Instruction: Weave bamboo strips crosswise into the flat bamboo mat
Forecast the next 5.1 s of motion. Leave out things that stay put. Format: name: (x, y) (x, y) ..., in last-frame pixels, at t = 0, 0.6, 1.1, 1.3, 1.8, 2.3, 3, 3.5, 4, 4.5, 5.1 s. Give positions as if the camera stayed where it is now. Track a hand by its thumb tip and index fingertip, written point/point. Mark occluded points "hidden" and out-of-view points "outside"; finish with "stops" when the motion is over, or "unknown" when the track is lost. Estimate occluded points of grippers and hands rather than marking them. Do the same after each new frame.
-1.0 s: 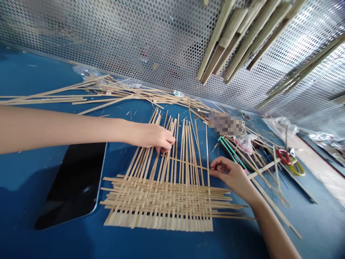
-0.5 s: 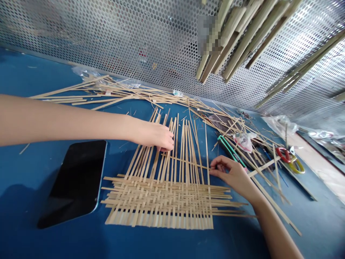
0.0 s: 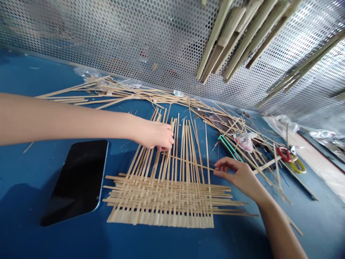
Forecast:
thin bamboo strip: (190, 163) (189, 162) (188, 162) (188, 161) (187, 160) (187, 160) (185, 160) (187, 160) (186, 159) (183, 158) (183, 159)
left hand: (160, 154)/(160, 150) (164, 155)/(161, 149) (160, 150)/(158, 151) (155, 141)/(158, 151) (158, 145)/(160, 149) (158, 145)/(153, 149) (152, 145)/(153, 153) (152, 150)/(151, 153) (153, 150)/(152, 151) (147, 139)/(149, 150) (147, 142)/(146, 151)
right hand: (212, 171)/(214, 169) (212, 169)/(212, 168) (209, 168)/(210, 167) (208, 168)/(209, 166) (208, 166)/(210, 164) (208, 166)/(211, 166) (208, 165)/(212, 164) (207, 166)/(211, 164) (208, 166)/(210, 164) (207, 165)/(210, 160) (207, 165)/(213, 162)

